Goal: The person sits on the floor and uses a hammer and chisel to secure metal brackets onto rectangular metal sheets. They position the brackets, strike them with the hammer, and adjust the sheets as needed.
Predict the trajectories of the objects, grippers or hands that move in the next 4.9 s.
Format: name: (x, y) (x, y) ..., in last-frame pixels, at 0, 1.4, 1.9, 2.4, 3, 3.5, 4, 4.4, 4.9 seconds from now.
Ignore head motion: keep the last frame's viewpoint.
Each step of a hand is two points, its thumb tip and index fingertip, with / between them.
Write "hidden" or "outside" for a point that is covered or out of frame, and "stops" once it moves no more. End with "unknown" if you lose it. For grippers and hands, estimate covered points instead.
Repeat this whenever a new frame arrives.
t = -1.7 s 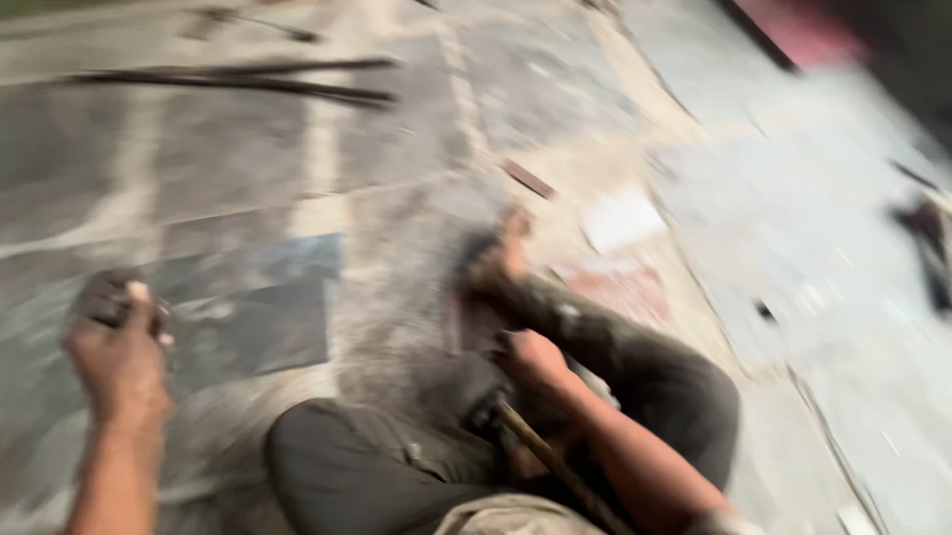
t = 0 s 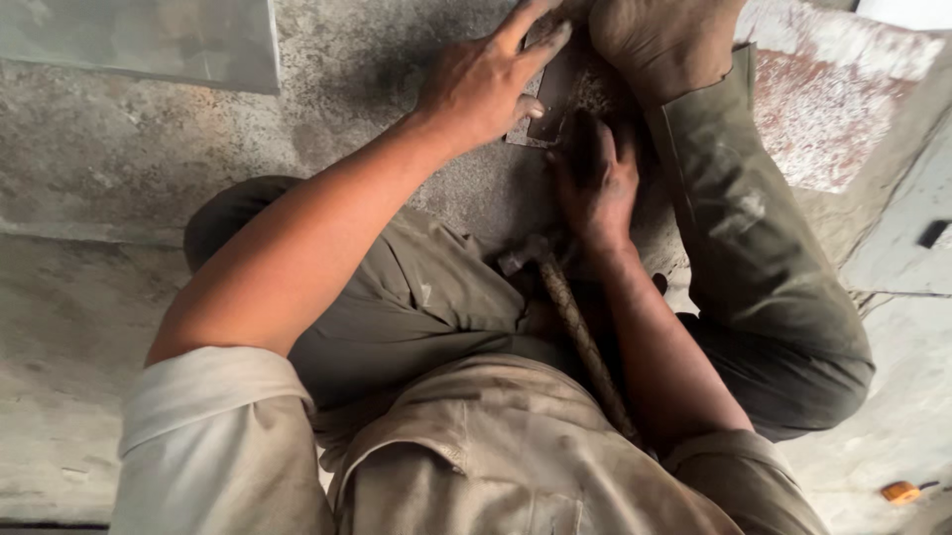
brown metal bracket strip with holes: (556, 92) (554, 108) (554, 105) (549, 90) (557, 73) (558, 77) (545, 92) (545, 106) (552, 106)
right hand: (552, 154)/(584, 111) (558, 151)/(571, 123) (557, 149)/(570, 122) (551, 136)/(566, 106) (567, 360)/(579, 305) (561, 352)/(582, 291) (550, 323)/(566, 266) stops

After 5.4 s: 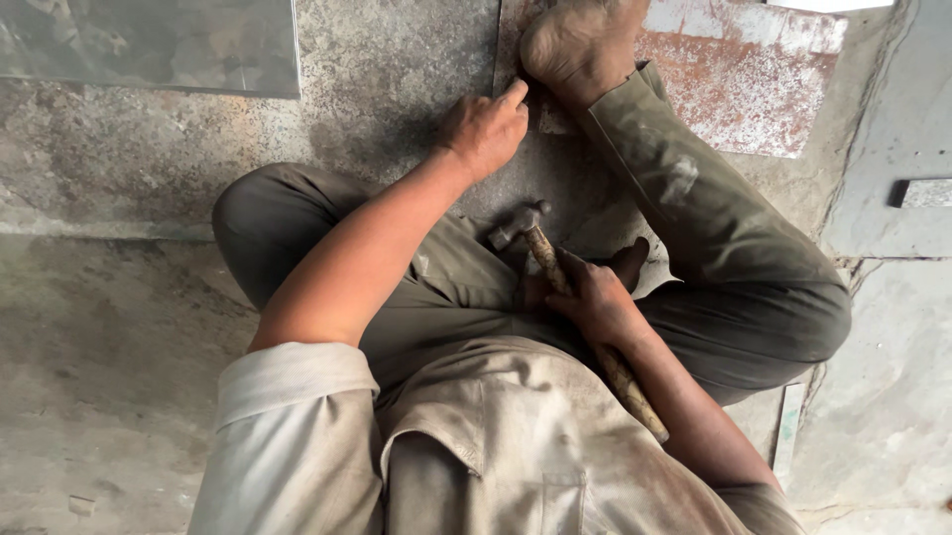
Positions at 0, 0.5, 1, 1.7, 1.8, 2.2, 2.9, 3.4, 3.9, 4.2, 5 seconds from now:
ball-peen hammer with wooden handle: (565, 290) (567, 288) (585, 273) (583, 266) (585, 256) (726, 196) (638, 170) (649, 168) (775, 171) (806, 235) (563, 273)
short steel chisel punch: hidden (497, 80) (493, 77) (511, 88) (510, 86) (517, 90) (508, 73) (518, 71) (522, 71) (539, 83) (513, 45)
left hand: (520, 106)/(522, 86) (511, 80)/(490, 84) (505, 85)/(498, 69) (528, 103)/(519, 91) (527, 102)/(517, 89) (533, 106)/(518, 81) (527, 82)/(516, 77) (534, 85)/(523, 71) (536, 88)/(519, 61) (542, 97)/(532, 62) (529, 41)/(514, 38)
right hand: (549, 301)/(553, 248) (551, 293)/(554, 246) (582, 284)/(573, 251) (578, 325)/(585, 273) (580, 328)/(592, 269) (646, 320)/(727, 270) (610, 264)/(657, 205) (612, 263)/(661, 204) (645, 287)/(723, 244) (644, 288)/(692, 287) (557, 341)/(577, 288)

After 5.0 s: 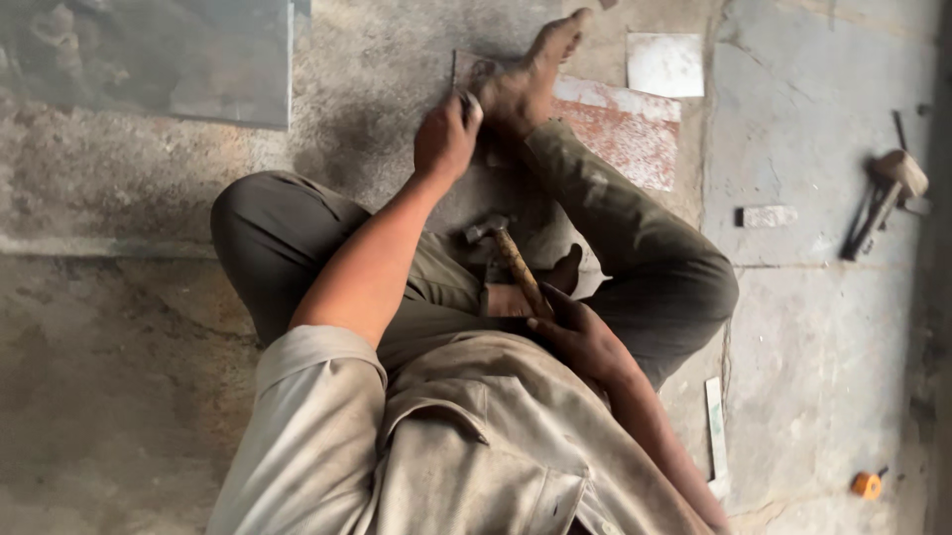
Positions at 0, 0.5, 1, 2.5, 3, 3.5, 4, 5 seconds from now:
ball-peen hammer with wooden handle: (524, 278) (520, 287) (548, 299) stops
short steel chisel punch: (466, 107) (467, 115) (467, 123) outside (430, 8) outside (427, 1) outside
brown metal bracket strip with holes: hidden (477, 141) (456, 231) hidden hidden hidden hidden hidden
rusty rectangular metal sheet: (580, 125) (580, 125) (580, 125) outside outside stops
long grey metal sheet: (134, 59) (134, 59) (134, 59) (134, 59) (134, 59) (19, 0) (48, 18) outside
left hand: (478, 103)/(465, 103) (496, 197)/(489, 189) (480, 130)/(474, 128) outside outside/(435, 1) outside outside outside/(457, 0)
right hand: (531, 324)/(538, 286) (518, 342)/(524, 315) (567, 222)/(581, 210) outside (334, 107)/(344, 98) (267, 117)/(264, 48) (292, 140)/(300, 74) (272, 104)/(295, 118)

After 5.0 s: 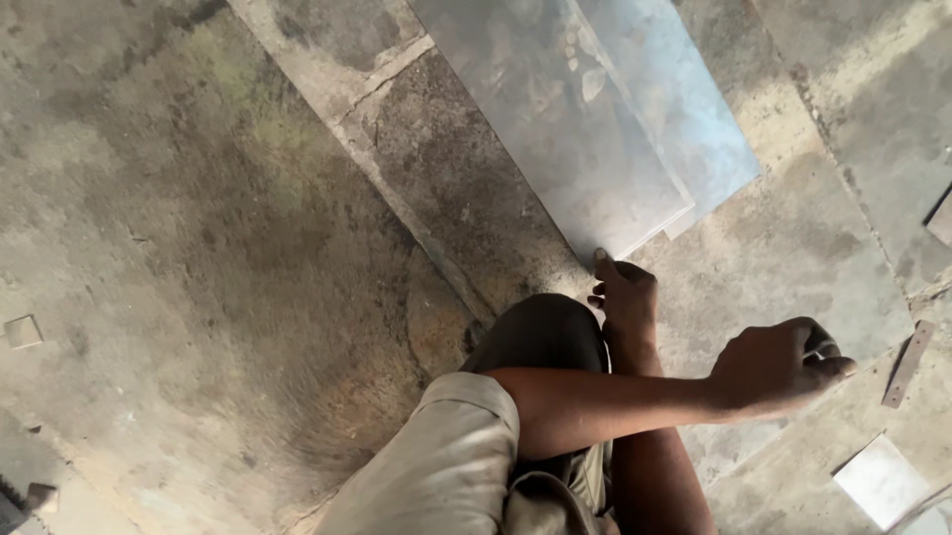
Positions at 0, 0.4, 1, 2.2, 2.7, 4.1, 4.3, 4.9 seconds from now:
short steel chisel punch: (815, 352) (812, 366) (765, 318) (765, 348) (739, 342) (681, 363) (662, 378) (666, 379)
long grey metal sheet: (528, 97) (551, 120) (585, 162) (585, 250) stops
left hand: (853, 370)/(821, 360) (850, 380)/(817, 371) (800, 330)/(777, 332) (786, 368)/(757, 365) (764, 356)/(730, 358) (677, 377)/(700, 363) (653, 388)/(687, 373) (655, 403)/(686, 382)
right hand: (600, 254)/(597, 267) (620, 258)/(621, 273) (580, 261)/(627, 218) (616, 465)/(624, 437) (612, 459)/(617, 426) (678, 440)/(689, 432) (670, 449)/(686, 430) (627, 461)/(668, 430)

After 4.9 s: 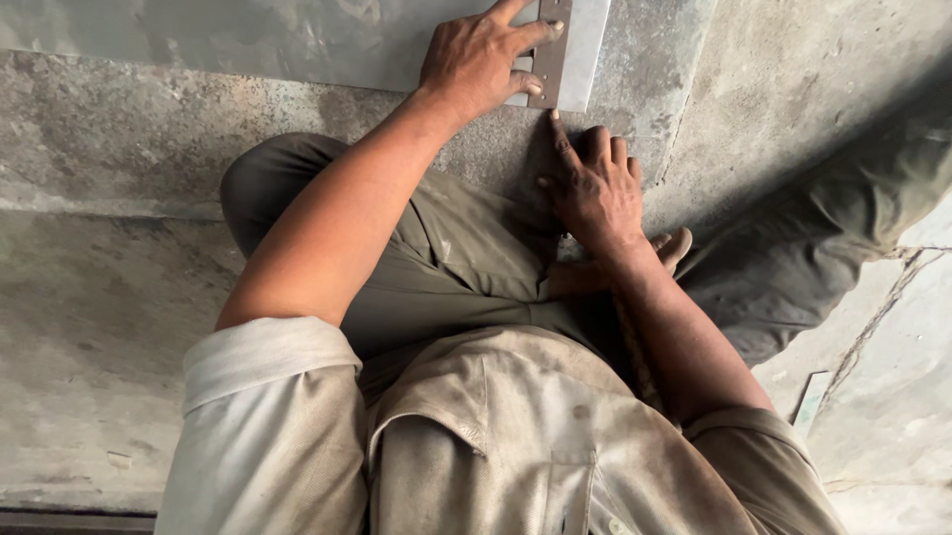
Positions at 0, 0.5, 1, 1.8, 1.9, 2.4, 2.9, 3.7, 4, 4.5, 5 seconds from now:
ball-peen hammer with wooden handle: (620, 309) (620, 309) (620, 309) (620, 309) (620, 309) (610, 346) (579, 387) (605, 323) (616, 319) (611, 308) (617, 290)
short steel chisel punch: (524, 56) (526, 54) (529, 42) (537, 44) (535, 42) (539, 36) (543, 29) (536, 35) (511, 50) (545, 59) (535, 59)
brown metal bracket strip with holes: (549, 53) (548, 55) (550, 49) (551, 61) (549, 62) (521, 98) (525, 102) (536, 134) stops
left hand: (537, 94)/(547, 34) (541, 82)/(555, 12) (538, 84)/(550, 3) (533, 69)/(543, 19) (535, 62)/(547, 16) (540, 66)/(548, 18) (536, 35)/(553, 1) (550, 45)/(529, 18) (522, 39)/(525, 29) (554, 81)/(549, 56) (549, 75)/(542, 57)
right hand: (543, 184)/(552, 115) (541, 186)/(552, 114) (541, 184)/(554, 111) (542, 186)/(554, 111) (548, 192)/(561, 118) (619, 350)/(642, 286) (601, 399)/(617, 326) (608, 386)/(626, 298) (620, 379)/(630, 289) (600, 353)/(610, 297) (601, 366)/(639, 303)

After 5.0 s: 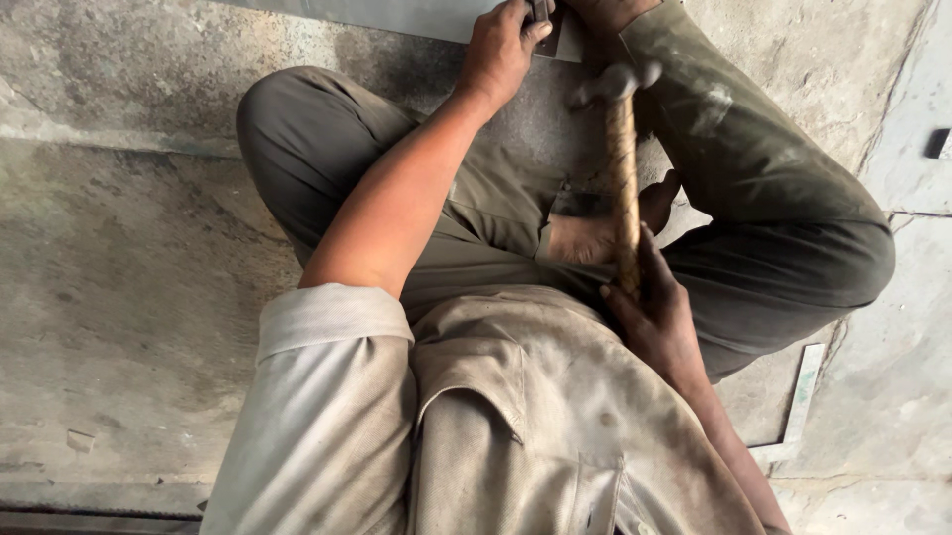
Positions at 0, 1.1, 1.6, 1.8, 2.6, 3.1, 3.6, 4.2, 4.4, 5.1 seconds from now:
ball-peen hammer with wooden handle: (625, 186) (634, 109) (647, 107) (663, 97) (614, 98) (613, 229) stops
short steel chisel punch: (538, 12) (552, 19) outside outside (554, 5) outside outside outside stops
brown metal bracket strip with holes: (550, 33) (550, 33) (550, 33) (550, 33) (550, 33) (550, 33) outside outside outside outside
left hand: (551, 27)/(545, 10) (555, 36)/(554, 2) (554, 1)/outside (554, 1)/outside (558, 19)/outside outside outside outside outside outside
right hand: (607, 289)/(642, 225) (623, 233)/(664, 162) (626, 232)/(673, 169) (629, 229)/(685, 172) (617, 214)/(656, 146) (613, 280)/(625, 238) (524, 84)/(543, 13) (540, 71)/outside (549, 59)/outside (553, 44)/outside

